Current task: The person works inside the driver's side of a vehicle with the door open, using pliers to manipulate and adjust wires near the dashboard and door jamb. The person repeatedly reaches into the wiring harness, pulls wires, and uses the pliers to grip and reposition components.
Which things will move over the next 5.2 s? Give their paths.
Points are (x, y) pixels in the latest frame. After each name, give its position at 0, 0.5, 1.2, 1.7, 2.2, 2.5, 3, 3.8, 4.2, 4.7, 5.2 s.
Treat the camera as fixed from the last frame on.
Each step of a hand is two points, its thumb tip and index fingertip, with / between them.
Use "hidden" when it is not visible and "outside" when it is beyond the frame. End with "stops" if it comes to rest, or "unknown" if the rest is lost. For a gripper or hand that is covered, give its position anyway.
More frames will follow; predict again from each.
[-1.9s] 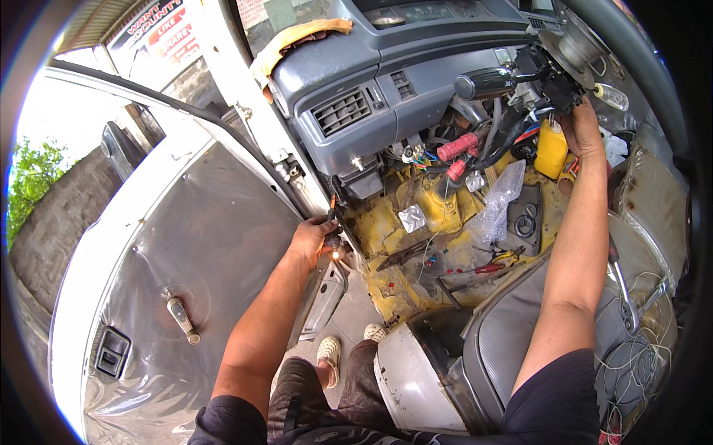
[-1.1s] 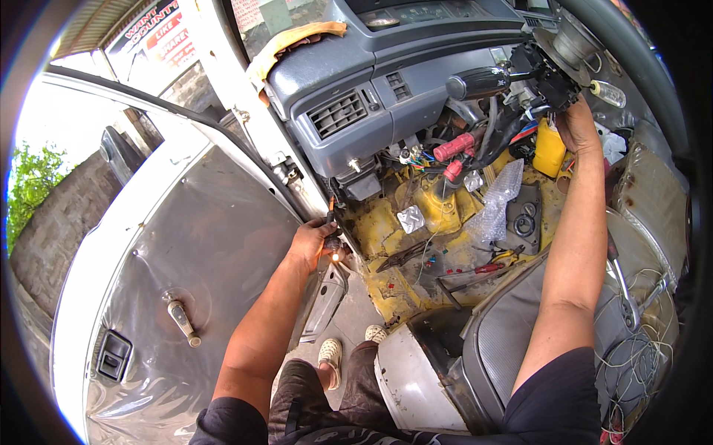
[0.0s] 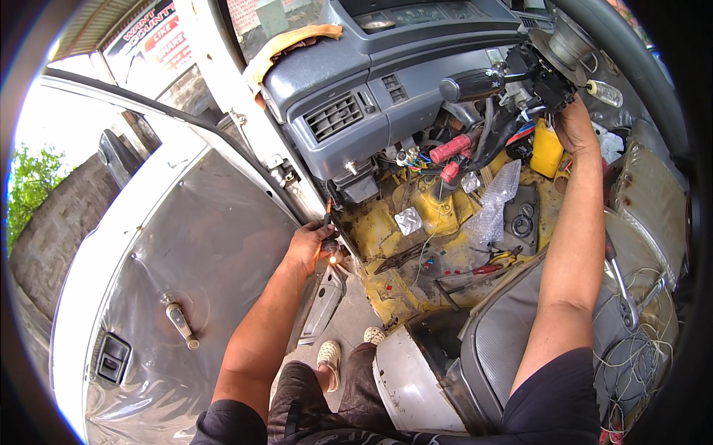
black and orange test light probe: (328, 225) (327, 225) (327, 224) (327, 224) (327, 224) (327, 224) (327, 224) (325, 226) (330, 250) (387, 286) (431, 264)
left hand: (331, 226)/(333, 226) (331, 226)/(333, 224) (331, 226)/(333, 225) (331, 226)/(333, 226) (331, 226)/(333, 226) (332, 225)/(334, 224) (331, 225)/(332, 226) (328, 228)/(331, 229) (334, 260)/(334, 254) (391, 297)/(386, 283) (370, 319)/(359, 297)
right hand: (548, 92)/(540, 77) (546, 89)/(538, 75) (546, 78)/(536, 73) (547, 99)/(539, 81) (551, 97)/(542, 84) (552, 98)/(542, 85) (549, 93)/(540, 79) (561, 87)/(553, 78) (561, 88)/(557, 78) (564, 94)/(559, 90) (571, 107)/(569, 101)

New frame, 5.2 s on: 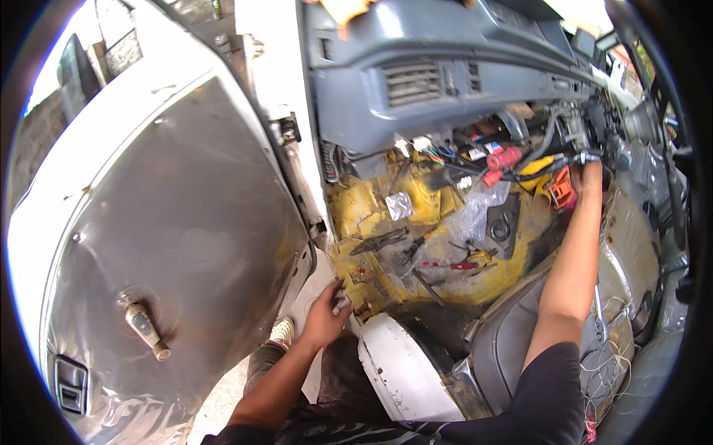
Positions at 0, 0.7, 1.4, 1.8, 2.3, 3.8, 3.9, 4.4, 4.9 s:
metal locking pliers: (380, 241) (380, 241) (380, 241) (380, 241) (378, 242) (404, 287) (382, 308) (296, 315) (340, 297)
left hand: (352, 307)/(339, 281) (267, 384)/(255, 365) (259, 379)/(253, 368) (267, 371)/(261, 360) (259, 380)/(253, 369) (263, 378)/(256, 366) (262, 378)/(255, 366) (256, 382)/(251, 368) (276, 387)/(277, 372)
right hand: (581, 144)/(581, 138) (507, 250)/(513, 238) (455, 264)/(457, 263) (431, 251)/(436, 251) (388, 260)/(382, 248) (414, 274)/(408, 275) (388, 287)/(386, 287) (288, 323)/(289, 312) (314, 308)/(328, 297)

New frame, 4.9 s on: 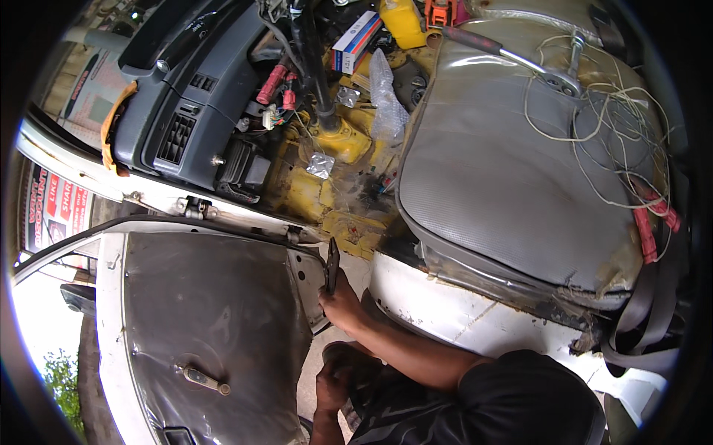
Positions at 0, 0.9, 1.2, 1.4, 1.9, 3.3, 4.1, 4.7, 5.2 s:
metal locking pliers: (332, 267) (334, 275) (333, 274) (320, 276) (303, 259) (302, 195) (291, 200) stops
left hand: (349, 369)/(343, 357) (370, 380)/(363, 365) (368, 379)/(363, 364) (341, 364)/(332, 352) (311, 268)/(311, 264) (310, 189)/(305, 189) (302, 187)/(297, 193) stops
right hand: (321, 290)/(328, 274) (325, 299)/(330, 284) (325, 300)/(328, 283) (325, 302)/(323, 282) (316, 283)/(313, 261) (329, 203)/(332, 191) (317, 195)/(317, 188) (314, 196)/(314, 188) (319, 199)/(319, 192)

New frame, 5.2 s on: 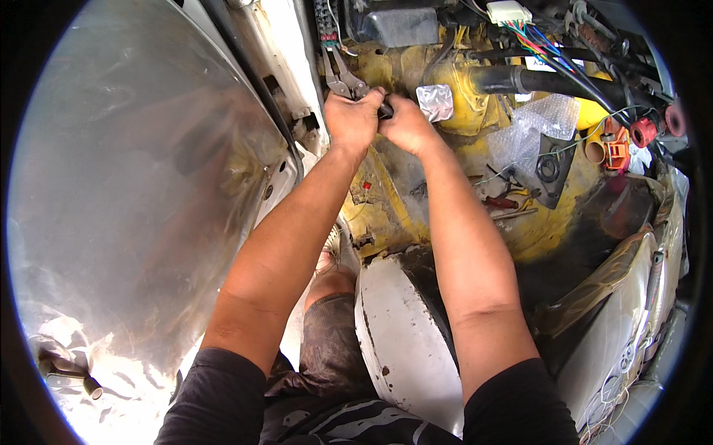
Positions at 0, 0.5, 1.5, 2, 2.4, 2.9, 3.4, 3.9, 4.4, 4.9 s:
metal locking pliers: (346, 85) (344, 86) (347, 91) (353, 94) (347, 88) (325, 76) (321, 67) (320, 67) (324, 70) (326, 67)
left hand: (379, 90)/(368, 90) (374, 92)/(366, 92) (383, 101)/(378, 108) (384, 99)/(378, 96) (380, 103)/(369, 102) (360, 110)/(372, 99) (360, 100)/(365, 99) stops
right hand: (376, 122)/(380, 110) (369, 119)/(361, 123) (367, 132)/(360, 132) (376, 151)/(400, 111) (383, 119)/(392, 109) (362, 121)/(384, 105) (353, 124)/(380, 111) stops

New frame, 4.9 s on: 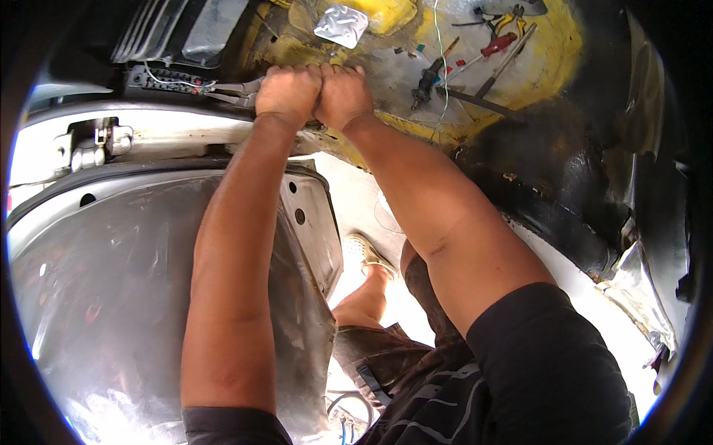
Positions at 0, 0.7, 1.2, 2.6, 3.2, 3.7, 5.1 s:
left hand: (304, 84)/(304, 80) (304, 93)/(300, 89) (293, 92)/(292, 77) (175, 107)/(197, 77) (177, 107)/(199, 77) stops
right hand: (316, 101)/(322, 77) (319, 92)/(324, 89) (299, 106)/(309, 94) (279, 108)/(291, 99) (283, 101)/(293, 94) (288, 88)/(293, 84) (271, 93)/(280, 88)

